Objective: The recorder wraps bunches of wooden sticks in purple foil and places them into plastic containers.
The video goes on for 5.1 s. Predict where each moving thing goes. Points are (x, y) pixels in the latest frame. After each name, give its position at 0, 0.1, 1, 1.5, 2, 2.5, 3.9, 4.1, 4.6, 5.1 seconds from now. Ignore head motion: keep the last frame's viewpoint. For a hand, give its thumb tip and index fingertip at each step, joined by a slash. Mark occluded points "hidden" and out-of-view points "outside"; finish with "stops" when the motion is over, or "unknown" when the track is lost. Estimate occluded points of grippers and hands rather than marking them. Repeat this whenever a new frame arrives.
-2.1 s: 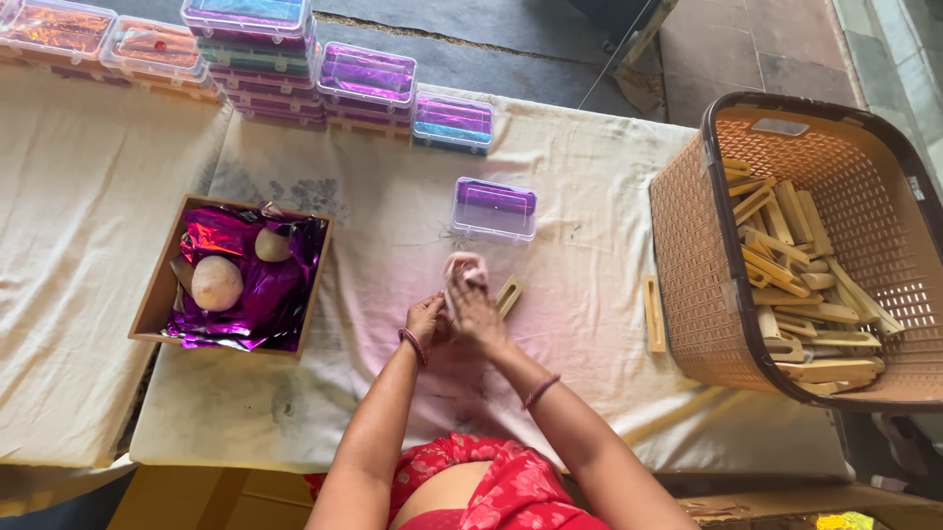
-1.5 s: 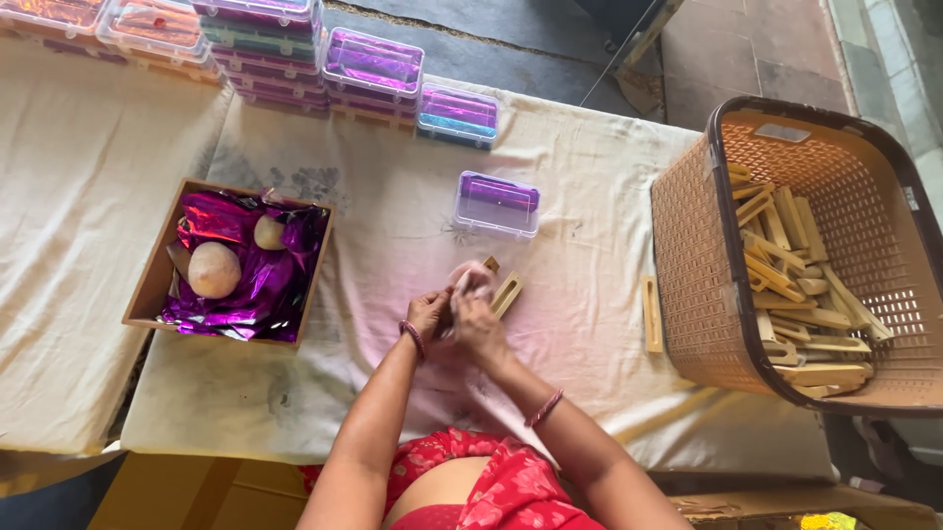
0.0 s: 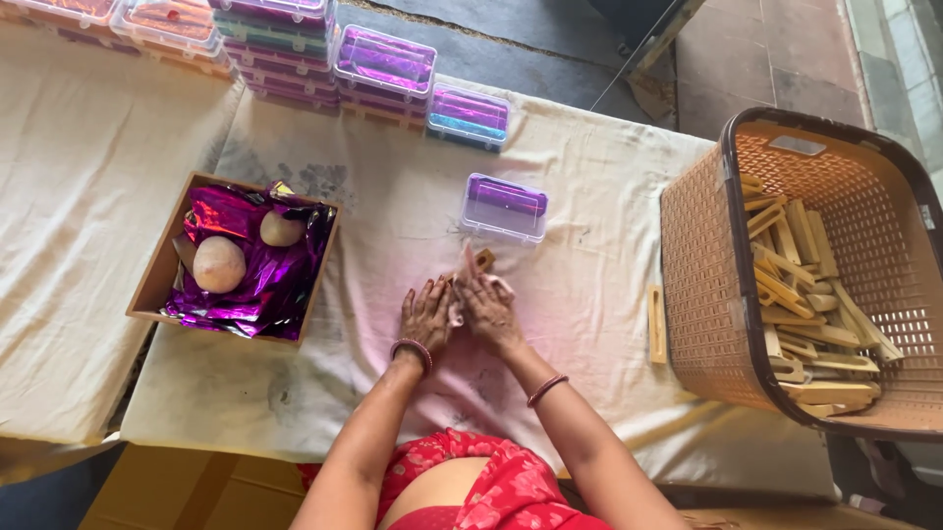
pale pink cloth: (479, 281) (492, 263) (482, 302) (496, 261) (506, 260) (500, 262) (496, 277) (515, 277) (514, 289) (492, 263)
slotted wooden stick: (467, 274) (462, 272) (463, 272) (459, 278) (458, 278) (460, 278) (457, 283) (467, 286) (484, 293) (484, 293)
left hand: (448, 316)/(445, 283) (450, 314)/(447, 282) (446, 314)/(439, 276) (460, 319)/(450, 285) (457, 317)/(441, 282) (461, 318)/(436, 282) (458, 315)/(434, 277) (458, 316)/(438, 279) (467, 293)/(450, 268) (456, 266)/(477, 258)
right hand: (460, 296)/(458, 266) (477, 282)/(480, 251) (458, 317)/(454, 313) (479, 272)/(481, 269) (459, 291)/(475, 252) (484, 278)/(476, 268) (474, 297)/(464, 279) (490, 301)/(476, 286) (468, 296)/(469, 279) (482, 282)/(492, 260)

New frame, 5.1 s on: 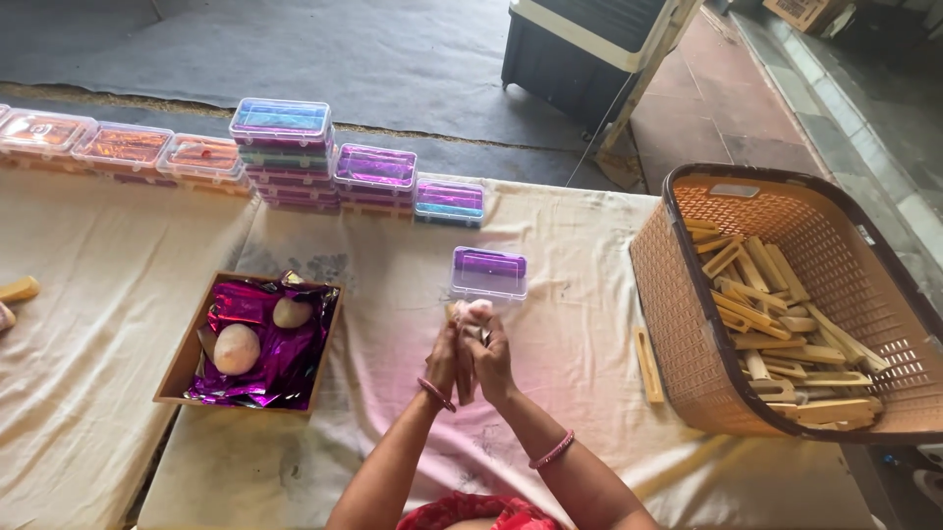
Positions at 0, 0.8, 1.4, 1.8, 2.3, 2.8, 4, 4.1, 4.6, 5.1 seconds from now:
pale pink cloth: (474, 312) (461, 338) (475, 342) (514, 339) (480, 313) (492, 354) (494, 283) (503, 273) (469, 317) (469, 332)
slotted wooden stick: (458, 327) (458, 327) (458, 327) (457, 334) (455, 340) (433, 336) (465, 376) (469, 375) (458, 343) (453, 343)
slotted wooden stick: (463, 353) (445, 325) (470, 356) (492, 352) (509, 351) (509, 351) (480, 371) (484, 369) (468, 341) (463, 341)
left hand: (444, 320)/(464, 312) (433, 305)/(462, 298) (456, 320)/(452, 309) (450, 354)/(448, 343) (453, 310)/(461, 298) (438, 315)/(433, 302) (462, 333)/(481, 324) (468, 330)/(484, 319) (442, 315)/(468, 308) (480, 330)/(482, 311)
right hand: (468, 330)/(474, 310) (458, 366)/(454, 346) (468, 350)/(470, 327) (507, 346)/(507, 339) (464, 343)/(467, 310) (481, 359)/(479, 349) (460, 324)/(472, 285) (479, 304)/(499, 265) (452, 351)/(456, 312) (496, 323)/(499, 310)

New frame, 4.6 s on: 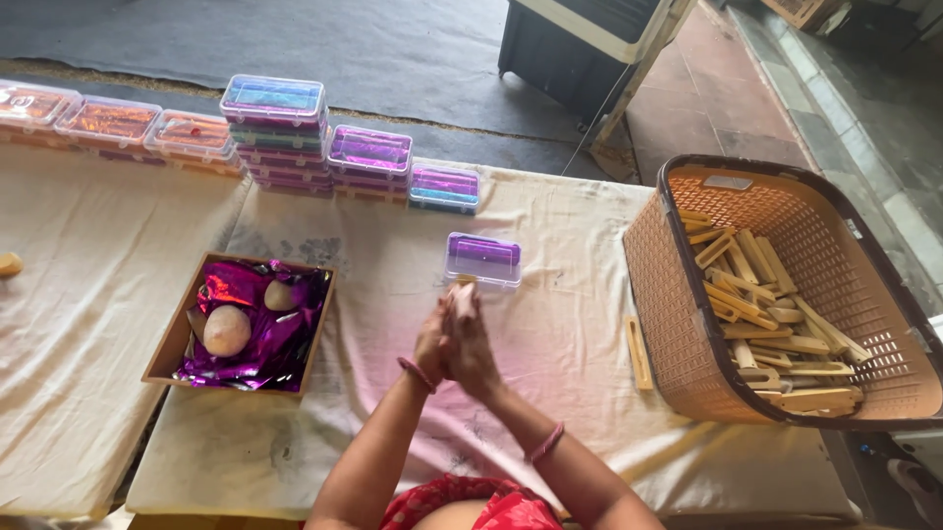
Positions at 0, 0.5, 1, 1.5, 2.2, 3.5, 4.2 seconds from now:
pale pink cloth: (464, 299) (464, 315) (471, 306) (459, 332) (508, 312) (468, 329) (438, 319)
slotted wooden stick: (455, 321) (450, 321) (445, 321) (440, 321) (457, 323) (433, 325) (454, 317)
slotted wooden stick: (463, 324) (458, 323) (453, 323) (449, 322) (468, 339) (442, 352) (462, 338)
left hand: (437, 298)/(463, 292) (475, 313)/(477, 295) (444, 311)/(466, 309) (445, 307)/(447, 299) (439, 360)/(443, 336) (429, 364)/(427, 338) (425, 362)/(423, 335)
right hand: (447, 332)/(452, 294) (491, 306)/(494, 294) (457, 329)/(455, 307) (454, 352)/(464, 326) (508, 314)/(511, 307) (451, 348)/(449, 324) (432, 347)/(421, 323)

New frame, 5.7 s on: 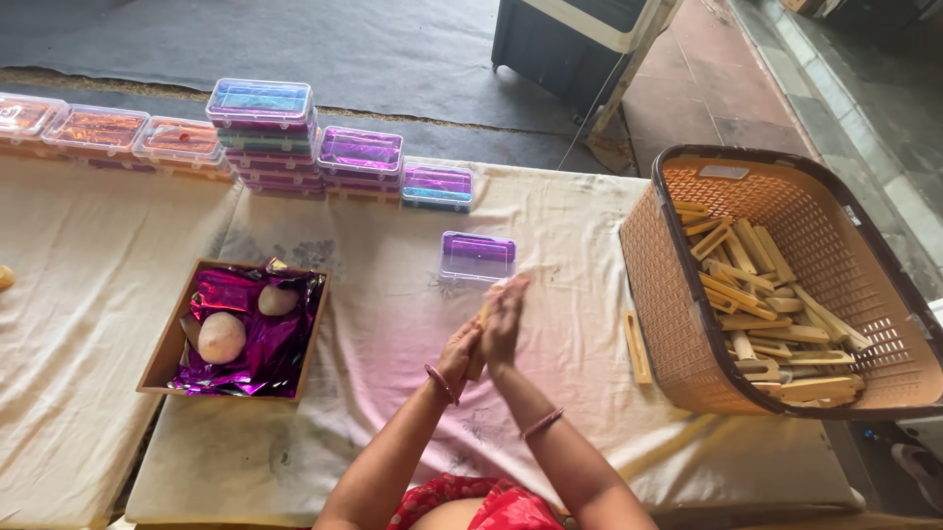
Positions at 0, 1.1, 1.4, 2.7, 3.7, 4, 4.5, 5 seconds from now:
pale pink cloth: (505, 290) (464, 344) (489, 335) (485, 327) (492, 307) (446, 330) (469, 332) (468, 333)
slotted wooden stick: (479, 331) (434, 313) (455, 349) (449, 345) (459, 326) (463, 326) stops
slotted wooden stick: (485, 336) (440, 310) (456, 356) (452, 353) (463, 352) (471, 348) stops
left hand: (478, 325)/(490, 312) (437, 320)/(413, 295) (450, 364)/(439, 345) (437, 367)/(427, 343) (438, 361)/(433, 347) stops
right hand: (500, 294)/(520, 276) (457, 362)/(460, 329) (471, 342)/(471, 336) (472, 335)/(474, 318) (491, 309)/(494, 295) (441, 344)/(433, 332) (449, 341)/(446, 339) (451, 341)/(446, 342)

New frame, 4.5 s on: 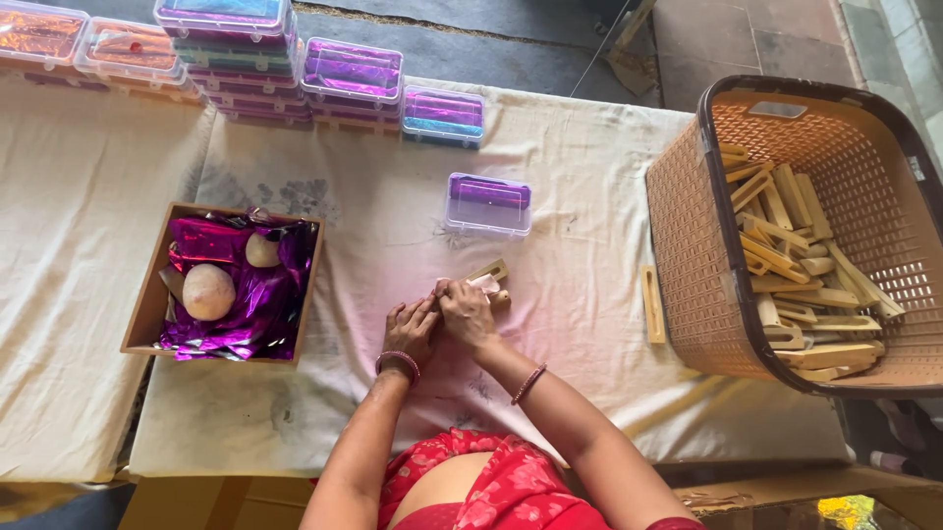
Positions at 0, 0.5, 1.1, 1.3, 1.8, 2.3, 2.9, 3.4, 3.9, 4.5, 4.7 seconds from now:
pale pink cloth: (471, 290) (470, 290) (514, 281) (518, 284) (518, 286) (462, 288) (479, 277) (478, 285) (453, 294) (465, 290) (463, 286)
left hand: (438, 323)/(437, 312) (439, 323)/(438, 313) (451, 334)/(445, 322) (453, 340)/(452, 315) (450, 333)/(444, 321) (440, 334)/(438, 305) stops
right hand: (450, 300)/(447, 297) (452, 299)/(447, 299) (492, 317)/(487, 296) (504, 319)/(488, 293) (491, 307)/(494, 299) (437, 335)/(437, 298) (452, 323)/(453, 285) (451, 320)/(445, 291) (448, 319)/(434, 297) (450, 298)/(447, 299) (453, 298)/(443, 296)

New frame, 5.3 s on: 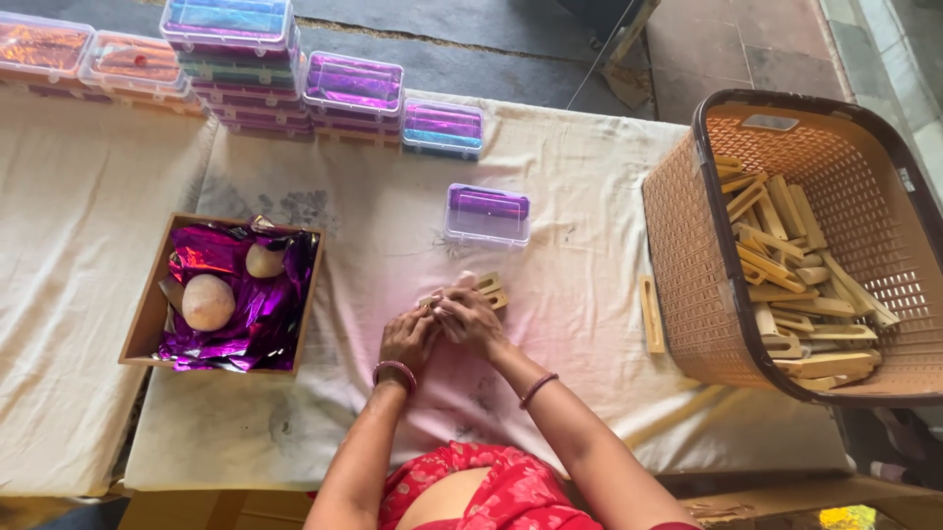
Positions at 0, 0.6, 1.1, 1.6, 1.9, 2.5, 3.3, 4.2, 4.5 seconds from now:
pale pink cloth: (457, 291) (443, 279) (533, 270) (531, 277) (531, 277) (492, 281) (501, 298) (461, 299) (534, 282)
slotted wooden stick: (466, 293) (463, 287) (457, 288) (465, 292) (451, 298) (461, 302) (472, 297) (466, 270) (471, 311)
slotted wooden stick: (471, 309) (474, 302) (505, 304) (467, 314) (455, 307) (464, 310) (477, 305) (480, 274) (476, 320)
left hand: (434, 328)/(430, 315) (427, 329)/(427, 314) (434, 327)/(429, 312) (425, 315)/(438, 292) (438, 323)/(440, 301) (442, 323)/(440, 310) (451, 321)/(449, 299) (442, 284)/(464, 281) (469, 303)/(482, 305)
right hand: (441, 314)/(440, 305) (424, 315)/(426, 282) (513, 282)/(525, 266) (472, 321)/(458, 310) (462, 308)/(466, 289) (504, 297)/(482, 278) (494, 308)/(492, 286) (441, 335)/(444, 305) (477, 304)/(485, 285)

